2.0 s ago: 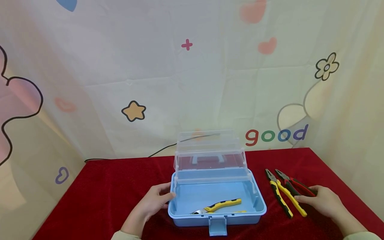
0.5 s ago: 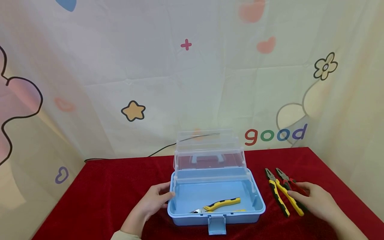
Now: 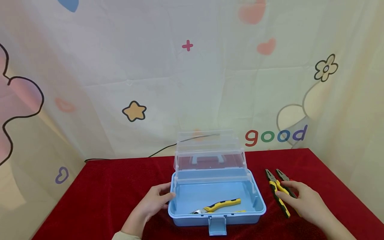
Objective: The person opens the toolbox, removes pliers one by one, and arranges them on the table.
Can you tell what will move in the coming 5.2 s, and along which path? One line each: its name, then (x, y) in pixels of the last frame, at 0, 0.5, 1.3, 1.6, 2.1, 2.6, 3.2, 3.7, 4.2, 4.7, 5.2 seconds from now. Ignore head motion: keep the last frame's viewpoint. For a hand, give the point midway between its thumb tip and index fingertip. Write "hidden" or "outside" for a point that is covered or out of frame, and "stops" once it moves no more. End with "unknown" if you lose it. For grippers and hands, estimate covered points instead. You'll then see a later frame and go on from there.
right hand: (275, 183) (263, 184) (249, 184) (245, 185) (237, 187) (232, 190) (229, 194) (226, 198) stops

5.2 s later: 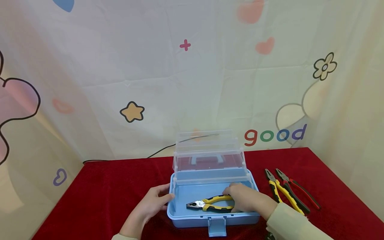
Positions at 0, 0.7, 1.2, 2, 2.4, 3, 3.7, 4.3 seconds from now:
large yellow and black pliers: (215, 204) (215, 203) (215, 202) (217, 200) (218, 198) (219, 198) (224, 195) (233, 189)
right hand: (226, 200) (227, 200) (226, 198) (225, 194) (228, 193) (231, 194) (236, 192) (244, 188)

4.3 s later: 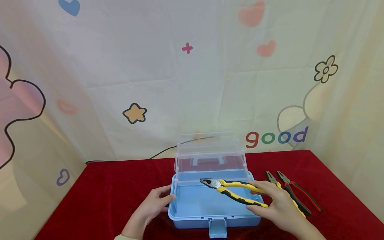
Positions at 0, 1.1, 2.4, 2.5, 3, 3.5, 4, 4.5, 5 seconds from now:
large yellow and black pliers: (233, 190) (251, 186) (274, 182) (276, 182) (285, 181) (291, 180) (298, 179) (306, 179) (311, 179)
right hand: (245, 190) (264, 187) (281, 184) (283, 184) (293, 184) (298, 184) (305, 182) (311, 181) (316, 181)

